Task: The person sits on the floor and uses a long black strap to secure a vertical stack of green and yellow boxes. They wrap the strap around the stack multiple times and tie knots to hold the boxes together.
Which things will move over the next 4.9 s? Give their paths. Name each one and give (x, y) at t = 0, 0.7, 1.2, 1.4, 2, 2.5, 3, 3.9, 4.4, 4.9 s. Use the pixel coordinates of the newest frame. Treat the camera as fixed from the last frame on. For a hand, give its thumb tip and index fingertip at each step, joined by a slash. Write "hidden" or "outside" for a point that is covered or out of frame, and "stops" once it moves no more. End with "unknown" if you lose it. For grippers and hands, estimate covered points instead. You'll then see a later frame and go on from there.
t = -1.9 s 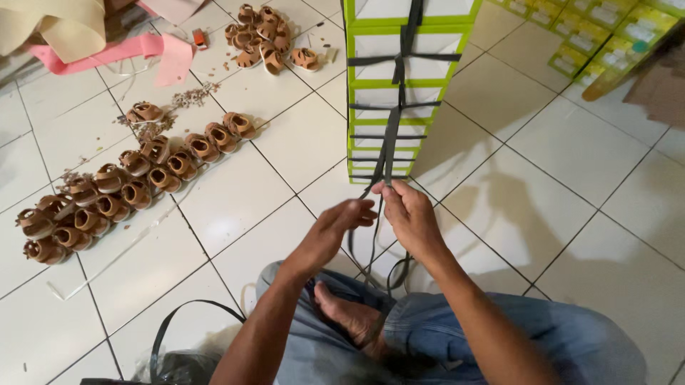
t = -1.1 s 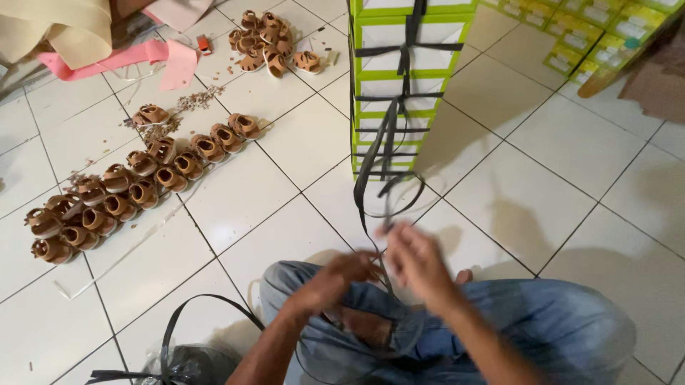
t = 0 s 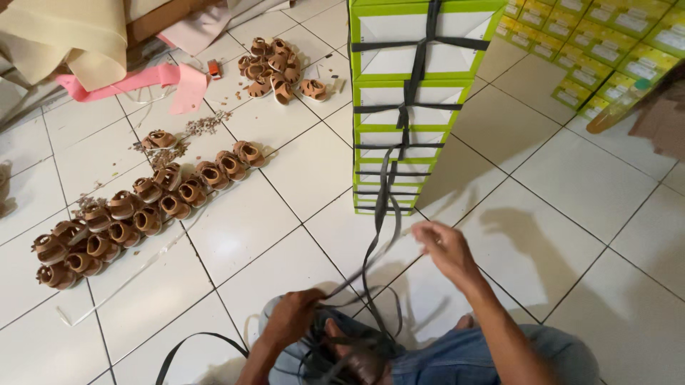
long black strap: (369, 257) (404, 222) (384, 217) (393, 220) (385, 217) stops
left hand: (316, 305)/(325, 297) (304, 246)/(305, 234) (355, 196)/(346, 170) (360, 203)/(365, 182) (383, 199)/(375, 185) (383, 192)/(377, 179) (381, 189)/(382, 181) (380, 189)/(381, 185) (376, 195)/(379, 189) (374, 201)/(373, 190)
right hand: (420, 233)/(414, 234) (393, 144)/(388, 149) (384, 227)/(377, 237) (400, 210)/(391, 224) (396, 198)/(386, 211) (397, 196)/(386, 208) (397, 196)/(386, 209) (402, 199)/(404, 197) (393, 200)/(389, 196) (389, 199)/(384, 195)

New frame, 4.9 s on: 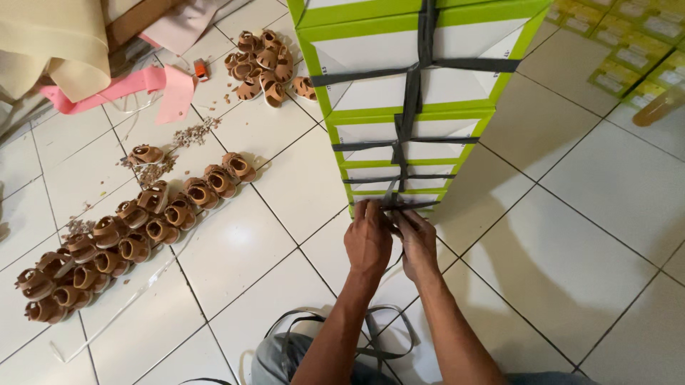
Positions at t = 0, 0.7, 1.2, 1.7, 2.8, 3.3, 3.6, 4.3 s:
long black strap: (396, 230) (396, 222) (395, 262) (428, 257) (388, 309) (393, 293) (387, 288) (387, 288)
left hand: (381, 220)/(379, 207) (370, 204)/(368, 203) (370, 274)/(370, 277) outside (364, 346)/(382, 337) outside (307, 321)/(311, 309) (359, 222)/(352, 201)
right hand: (398, 214)/(392, 209) (417, 225)/(418, 216) (407, 227)/(407, 224) (435, 284)/(412, 277) (383, 357)/(377, 362) (406, 283)/(388, 277) outside/(364, 375) (433, 227)/(441, 213)

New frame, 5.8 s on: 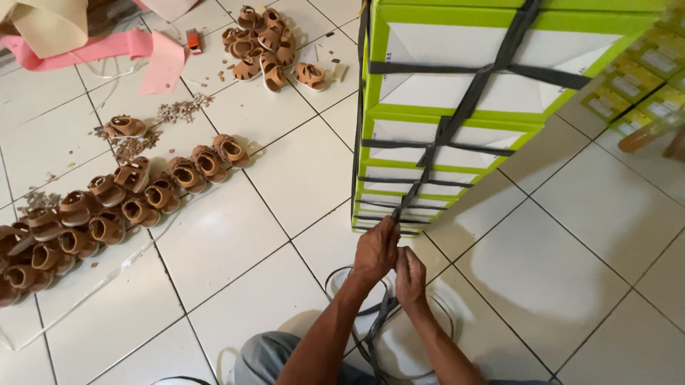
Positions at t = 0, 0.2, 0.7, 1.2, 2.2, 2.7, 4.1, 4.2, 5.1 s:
long black strap: (391, 262) (390, 260) (390, 255) (389, 257) (389, 259) (401, 258) (384, 252) (385, 252) (374, 270)
left hand: (397, 229)/(394, 231) (396, 231)/(393, 226) (388, 242)/(382, 220) (388, 246)/(383, 224) (386, 228)/(386, 224) (384, 227)/(385, 224) (385, 230)/(383, 225) (385, 228)/(383, 225) (352, 265)/(369, 265)
right hand: (401, 252)/(397, 266) (400, 241)/(394, 252) (403, 243)/(396, 258) (404, 241)/(396, 255) (416, 243)/(401, 251) (424, 249)/(419, 243) (393, 235)/(388, 233) (392, 235)/(386, 231) (372, 340)/(374, 339)

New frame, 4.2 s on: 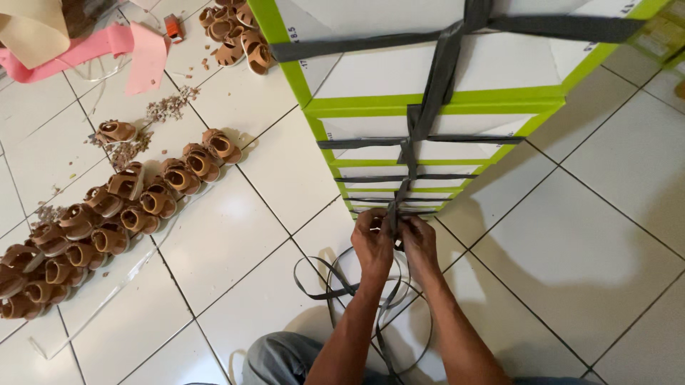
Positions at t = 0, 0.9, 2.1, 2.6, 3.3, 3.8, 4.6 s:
long black strap: (396, 237) (375, 286) (418, 312) (363, 339) (406, 272) (383, 263) (398, 257)
left hand: (389, 217)/(386, 213) (348, 266)/(370, 263) (383, 281)/(408, 279) (174, 286)/(179, 286) (400, 277)/(404, 276) (378, 235)/(397, 245) (379, 246)/(377, 223)
right hand: (399, 222)/(392, 218) (374, 347)/(377, 344) outside outside/(629, 382) (403, 229)/(397, 229) (374, 282)/(385, 281) (406, 251)/(395, 252)

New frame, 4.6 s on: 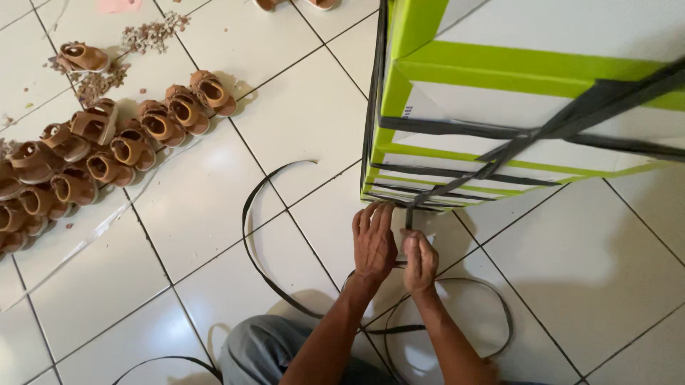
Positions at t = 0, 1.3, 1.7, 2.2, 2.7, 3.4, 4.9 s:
long black strap: (407, 241) (431, 260) (405, 243) (403, 236) (397, 233) (395, 236) (384, 282)
left hand: (388, 227)/(390, 202) (398, 212)/(399, 208) (392, 209)/(392, 211) (393, 211)/(393, 212) (393, 215)/(395, 212) (394, 220)/(396, 205) (371, 232)/(391, 252)
right hand: (415, 235)/(401, 234) (485, 244)/(467, 245) (413, 224)/(414, 217) (415, 217)/(413, 219) (406, 215)/(405, 214) (403, 218)/(402, 215) (347, 378)/(351, 361)

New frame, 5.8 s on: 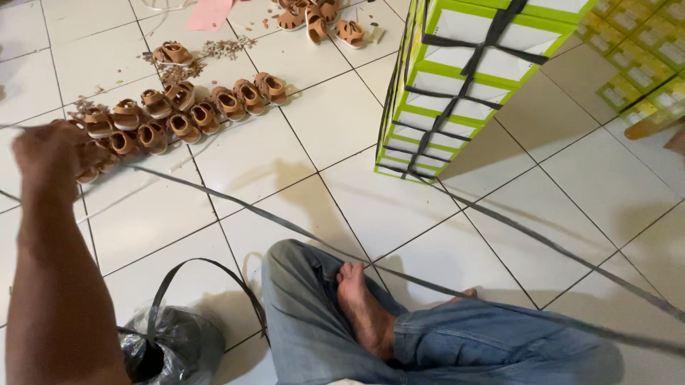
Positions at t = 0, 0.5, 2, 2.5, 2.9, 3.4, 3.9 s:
long black strap: (342, 255) (411, 244) (402, 216) (404, 224) (417, 242) (430, 244) (424, 207)
left hand: (89, 135)/(86, 146) (414, 189)/(399, 196) (403, 199)/(400, 201) (398, 204)/(396, 204) (403, 229)/(400, 229) (436, 276)/(430, 275) (421, 216)/(415, 220)
right hand: (550, 362)/(549, 357) (565, 351)/(567, 348) (400, 221)/(402, 211) (410, 237)/(409, 224) unknown

